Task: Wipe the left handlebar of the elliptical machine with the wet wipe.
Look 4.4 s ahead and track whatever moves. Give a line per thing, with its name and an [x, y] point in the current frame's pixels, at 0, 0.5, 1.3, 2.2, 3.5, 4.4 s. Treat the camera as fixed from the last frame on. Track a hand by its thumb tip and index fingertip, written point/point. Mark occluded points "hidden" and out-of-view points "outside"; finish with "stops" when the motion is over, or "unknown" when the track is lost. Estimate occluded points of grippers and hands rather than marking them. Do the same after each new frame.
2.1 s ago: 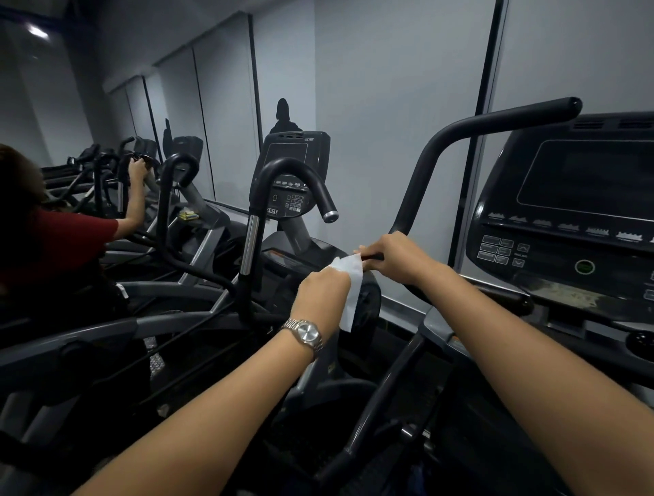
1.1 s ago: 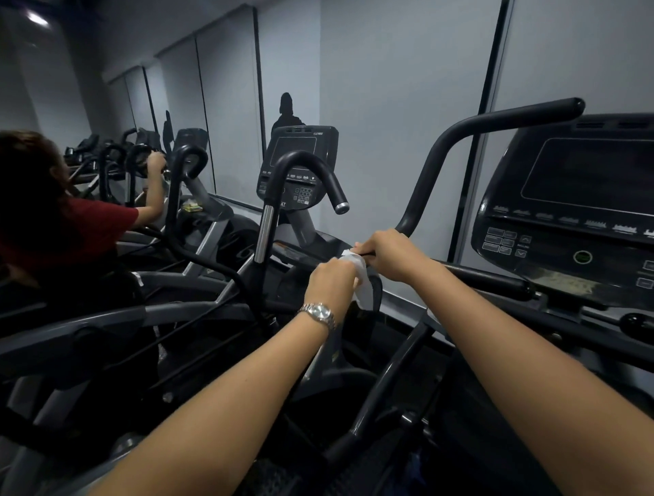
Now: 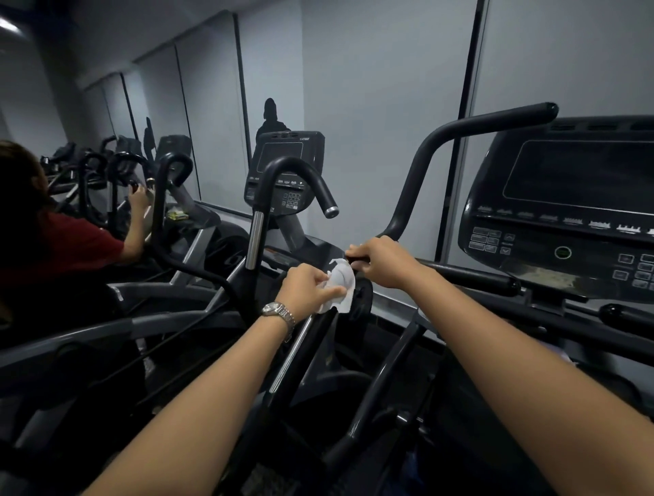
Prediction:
white wet wipe: [339, 283] [309, 342] [303, 346] [295, 357] [263, 423] [226, 475]
left hand: [347, 290]/[321, 299] [312, 357]/[292, 355] [302, 370]/[293, 347] [300, 371]/[278, 374] [271, 421]/[268, 394] [208, 460]/[214, 475]
right hand: [355, 264]/[345, 255] [329, 304]/[317, 286] [341, 352]/[314, 331] [324, 355]/[299, 323] [259, 413]/[264, 407] [230, 480]/[226, 471]

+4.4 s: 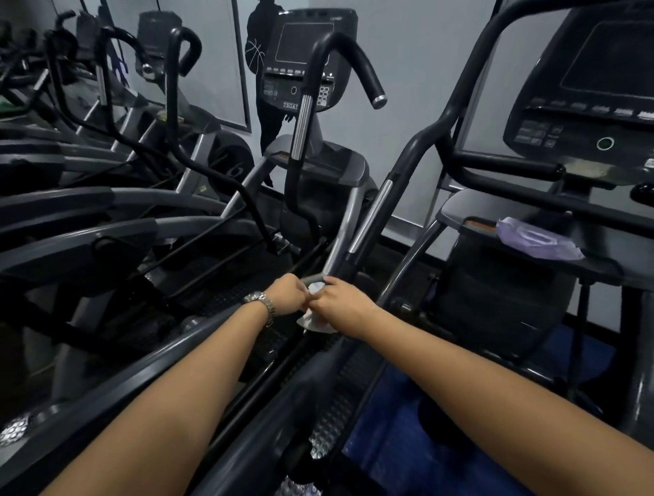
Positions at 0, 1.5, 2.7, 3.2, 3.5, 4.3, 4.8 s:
white wet wipe: [316, 312] [300, 335] [278, 357] [273, 360] [281, 353] [294, 339] [287, 342]
left hand: [299, 303]/[308, 311] [320, 291]/[327, 287] [268, 372]/[261, 373] [256, 366]/[260, 369] [265, 369]/[264, 366] [261, 375]/[262, 376] [263, 376]/[262, 376]
right hand: [321, 314]/[314, 311] [311, 336]/[301, 330] [295, 367]/[291, 365] [289, 366]/[287, 370] [291, 356]/[285, 359] [299, 340]/[301, 350] [296, 345]/[298, 356]

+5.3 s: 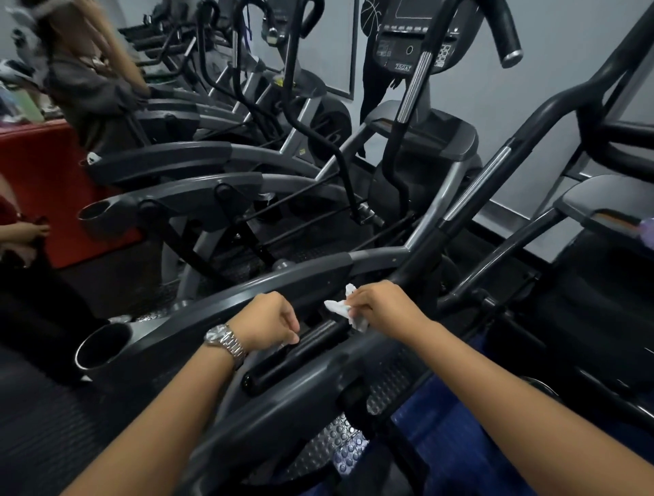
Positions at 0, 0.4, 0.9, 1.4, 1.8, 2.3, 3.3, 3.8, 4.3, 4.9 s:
white wet wipe: [345, 308] [338, 318] [343, 317] [340, 321] [312, 340] [306, 342] [301, 342] [271, 363] [252, 384] [263, 380]
left hand: [298, 339]/[296, 333] [295, 344]/[294, 340] [296, 344]/[298, 341] [296, 345]/[298, 341] [296, 346]/[298, 344] [295, 344]/[289, 346] [258, 329]/[272, 331] [257, 320]/[278, 322] [265, 320]/[287, 325] [288, 315]/[302, 323]
right hand: [350, 306]/[357, 325] [343, 318]/[337, 325] [348, 317]/[356, 334] [348, 324]/[347, 324] [324, 345]/[312, 339] [314, 350]/[309, 346] [308, 346]/[302, 346] [290, 370]/[273, 359] [268, 388]/[254, 374] [271, 383]/[258, 361]

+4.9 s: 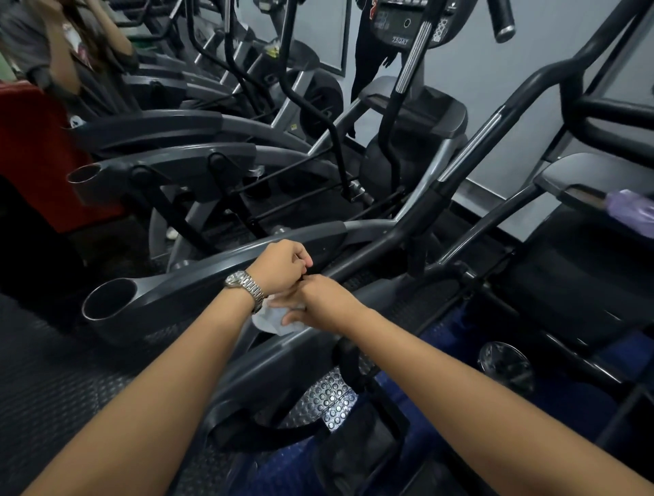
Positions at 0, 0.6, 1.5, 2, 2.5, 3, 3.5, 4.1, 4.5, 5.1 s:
white wet wipe: [274, 317] [284, 310] [300, 293] [360, 242] [345, 251] [360, 240] [370, 234] [368, 238] [332, 257] [284, 295]
left hand: [297, 260]/[309, 267] [321, 253]/[332, 261] [305, 250]/[317, 258] [294, 246]/[305, 254] [312, 284]/[322, 274] [316, 286]/[316, 271] [314, 283]/[316, 272] [314, 283]/[316, 272] [296, 291]/[298, 274] [259, 280]/[274, 270]
right hand: [282, 319]/[269, 301] [305, 319]/[301, 304] [316, 304]/[310, 291] [371, 237]/[366, 232] [356, 274]/[348, 264] [372, 252]/[364, 238] [377, 244]/[371, 236] [376, 249]/[373, 256] [341, 271]/[333, 265] [297, 306]/[281, 297]

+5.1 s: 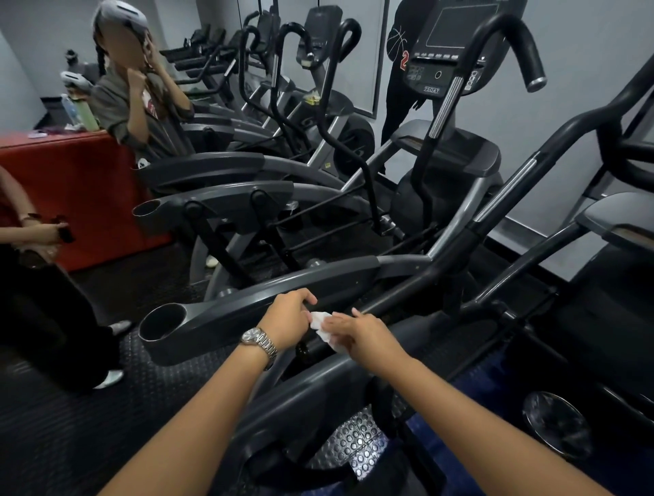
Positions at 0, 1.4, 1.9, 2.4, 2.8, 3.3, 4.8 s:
white wet wipe: [324, 327] [363, 307] [371, 304] [389, 297] [379, 313] [390, 303] [401, 304]
left hand: [302, 312]/[315, 303] [323, 308]/[334, 311] [326, 302]/[334, 306] [331, 293]/[340, 297] [355, 310]/[358, 309] [352, 305]/[357, 310] [358, 290]/[363, 297]
right hand: [336, 339]/[320, 329] [376, 319]/[366, 307] [381, 314]/[367, 299] [395, 307]/[386, 293] [381, 301]/[385, 313] [395, 295]/[393, 309] [398, 302]/[396, 311]

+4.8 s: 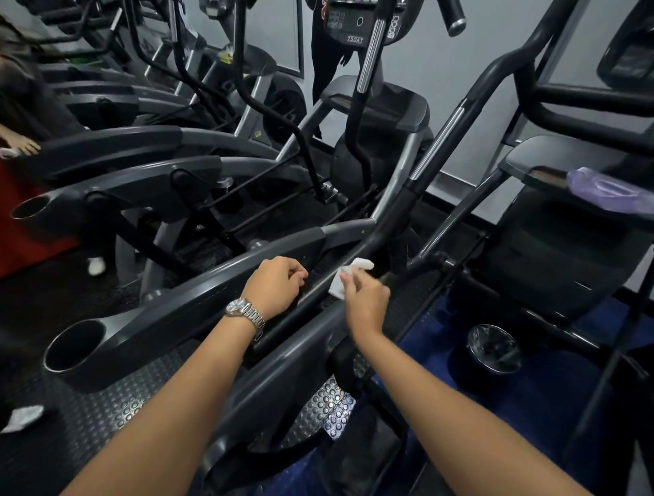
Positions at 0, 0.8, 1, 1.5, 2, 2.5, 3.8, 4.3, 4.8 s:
white wet wipe: [347, 277] [318, 289] [301, 297] [372, 225] [421, 152] [426, 153] [572, 286] [580, 292] [563, 298]
left hand: [300, 271]/[306, 277] [311, 252]/[320, 255] [316, 242]/[325, 246] [326, 234]/[333, 237] [372, 200]/[379, 203] [413, 188]/[409, 170] [575, 285]/[577, 280] [565, 297]/[577, 290] [544, 273]/[555, 278]
right hand: [344, 275]/[343, 286] [309, 296]/[302, 292] [304, 303]/[296, 303] [380, 231]/[366, 228] [445, 168]/[431, 154] [442, 172]/[428, 156] [573, 288]/[571, 285] [576, 291]/[570, 286] [581, 301]/[569, 297]

